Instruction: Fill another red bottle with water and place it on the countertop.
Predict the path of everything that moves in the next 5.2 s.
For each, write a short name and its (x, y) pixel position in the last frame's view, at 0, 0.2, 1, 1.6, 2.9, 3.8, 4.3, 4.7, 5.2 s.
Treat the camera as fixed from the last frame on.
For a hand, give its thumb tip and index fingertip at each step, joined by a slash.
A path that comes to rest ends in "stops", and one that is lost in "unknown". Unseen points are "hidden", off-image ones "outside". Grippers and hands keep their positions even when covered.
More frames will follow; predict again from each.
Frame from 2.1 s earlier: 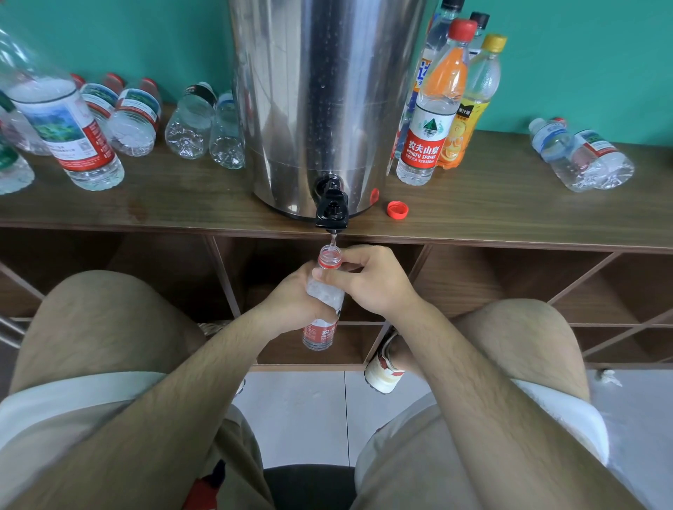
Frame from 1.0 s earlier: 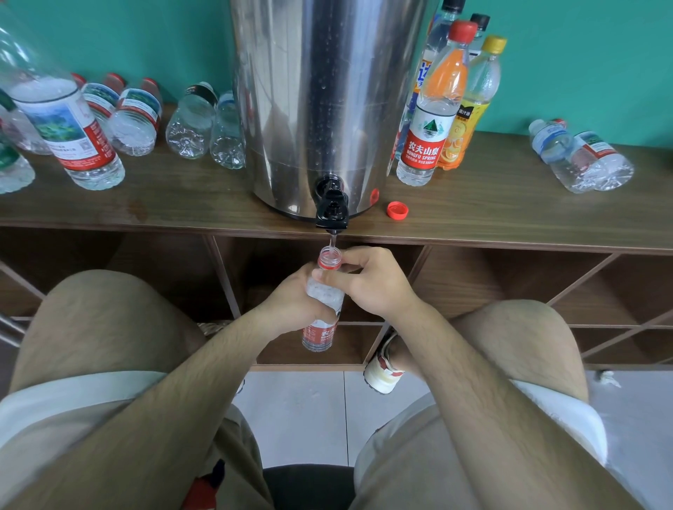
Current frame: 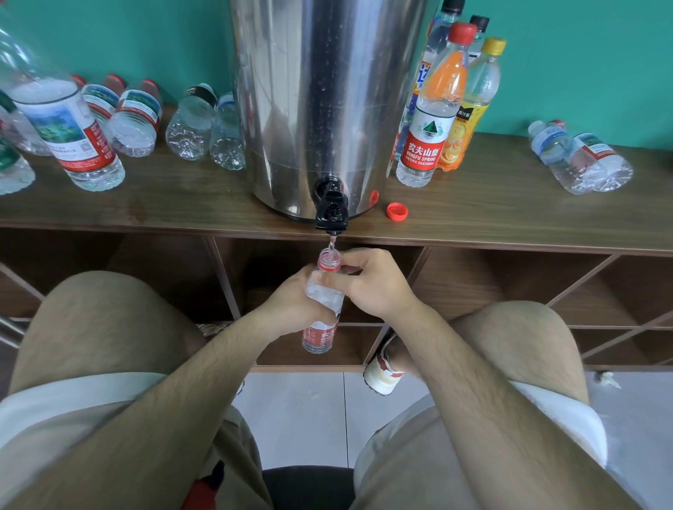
clear water bottle with red and white label: (324, 302) (324, 302) (324, 299) (324, 290) (324, 290) (324, 291) (335, 314) (343, 330) (370, 360)
red bottle cap: (396, 211) (396, 211) (396, 211) hidden hidden (400, 213) (363, 266) (372, 282) (410, 301)
black dispenser tap lever: (332, 213) (332, 213) (332, 213) (332, 213) (335, 206) (335, 173) stops
left hand: (338, 318)/(333, 276) (339, 320)/(333, 275) (340, 307)/(334, 278) (344, 298)/(333, 275) (342, 304)/(331, 271) (343, 307)/(332, 270) (355, 334)/(350, 291) (359, 351)/(364, 309) (380, 383)/(400, 334)
right hand: (317, 272)/(318, 265) (318, 272)/(318, 265) (317, 266)/(318, 259) (352, 232)/(351, 204) (357, 214)/(342, 201) (388, 218)/(399, 200) (364, 276)/(353, 252) (385, 287)/(354, 270) (375, 284)/(415, 286)

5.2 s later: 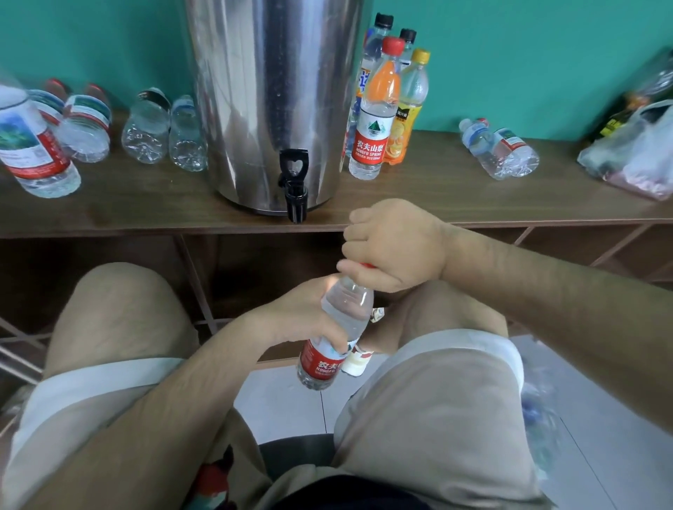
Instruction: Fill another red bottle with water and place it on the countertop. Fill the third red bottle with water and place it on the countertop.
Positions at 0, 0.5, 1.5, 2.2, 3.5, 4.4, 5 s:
clear water bottle with red and white label: (339, 326) (341, 298) (440, 130) (415, 118) stops
red bottle cap: (366, 267) (361, 233) (460, 73) (438, 54) stops
clear water bottle with red and white label: (512, 148) (512, 148) (512, 148) (512, 148) (484, 148) (288, 291) (265, 300)
red bottle cap: (483, 123) (483, 123) (483, 123) (483, 123) (471, 105) hidden hidden
clear bottle with blue label and white cap: (484, 148) (484, 148) (484, 148) (484, 148) (439, 139) (441, 166) (441, 166)
left hand: (349, 345)/(363, 304) (364, 310)/(355, 267) (452, 153)/(433, 97) (455, 172)/(459, 144) (485, 149)/(472, 141) (334, 303)/(319, 262) (312, 293)/(307, 264)
right hand: (337, 257)/(370, 258) (346, 221)/(383, 237) (422, 169)/(444, 135) (463, 168)/(474, 148) (488, 171)/(507, 152) (349, 220)/(364, 269) (316, 241)/(326, 257)

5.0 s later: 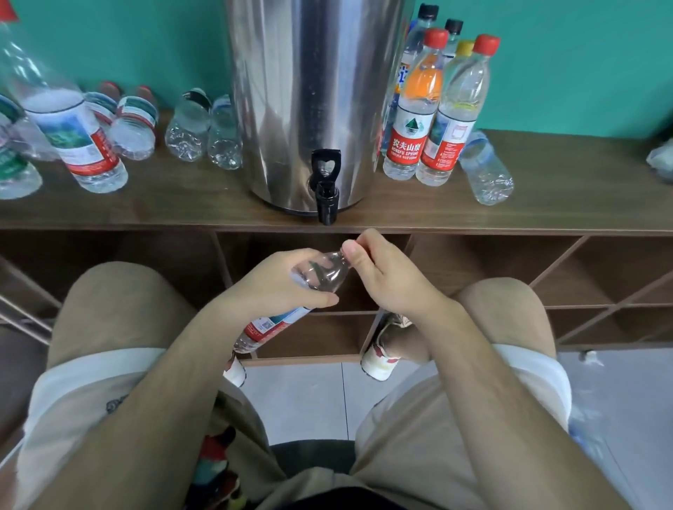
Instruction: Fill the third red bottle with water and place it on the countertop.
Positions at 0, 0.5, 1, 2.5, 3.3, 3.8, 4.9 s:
clear water bottle with red and white label: (291, 301) (306, 301) (319, 276) stops
left hand: (338, 297)/(334, 267) (344, 286)/(331, 261) (346, 271)/(330, 237) (339, 272)/(328, 233) (343, 276)/(330, 239) (344, 278)/(330, 240) (341, 281)/(321, 240)
right hand: (345, 244)/(354, 261) (381, 214)/(387, 201) (388, 208)/(398, 199) (317, 249)/(317, 228) (321, 255)/(319, 239) (321, 253)/(318, 240) (318, 248)/(318, 241)

